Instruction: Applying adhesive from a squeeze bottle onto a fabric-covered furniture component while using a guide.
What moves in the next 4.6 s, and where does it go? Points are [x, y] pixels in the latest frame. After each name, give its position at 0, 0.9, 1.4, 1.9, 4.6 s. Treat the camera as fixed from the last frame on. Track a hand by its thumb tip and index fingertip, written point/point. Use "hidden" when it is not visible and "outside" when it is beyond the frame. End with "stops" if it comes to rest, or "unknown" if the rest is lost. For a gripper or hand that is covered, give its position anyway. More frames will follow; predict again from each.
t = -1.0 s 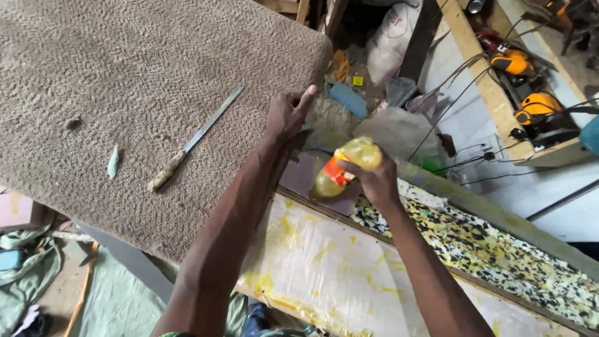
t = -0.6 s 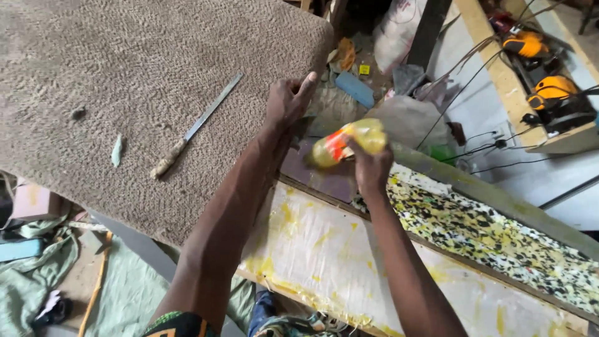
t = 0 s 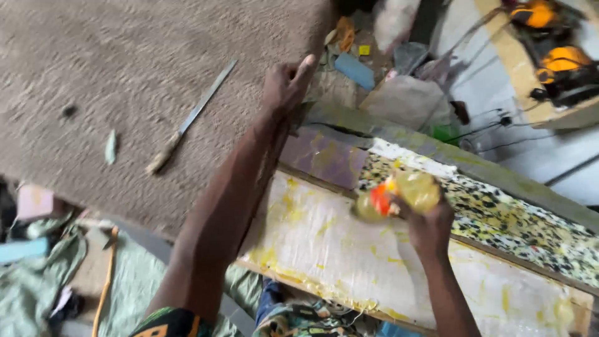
yellow glue bottle with red label: [397, 197] [514, 187] [507, 177] [498, 162] outside
left hand: [313, 59]/[299, 86] [310, 63]/[299, 91] [310, 65]/[298, 93] [304, 74]/[294, 108] [529, 316]/outside
right hand: [392, 195]/[411, 184] [507, 176]/[537, 186] [517, 173]/[544, 186] [517, 162]/[530, 166] outside

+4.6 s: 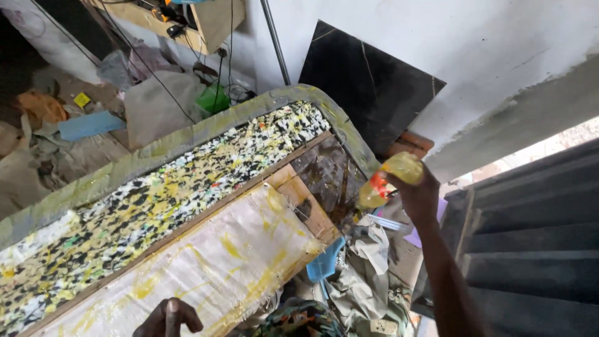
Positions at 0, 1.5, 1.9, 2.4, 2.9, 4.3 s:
yellow glue bottle with red label: [389, 181] [257, 207] [191, 298] outside outside outside
left hand: [178, 293]/[201, 325] outside outside outside outside outside
right hand: [392, 172]/[409, 163] [242, 213]/[262, 194] [176, 300]/[194, 267] outside outside outside

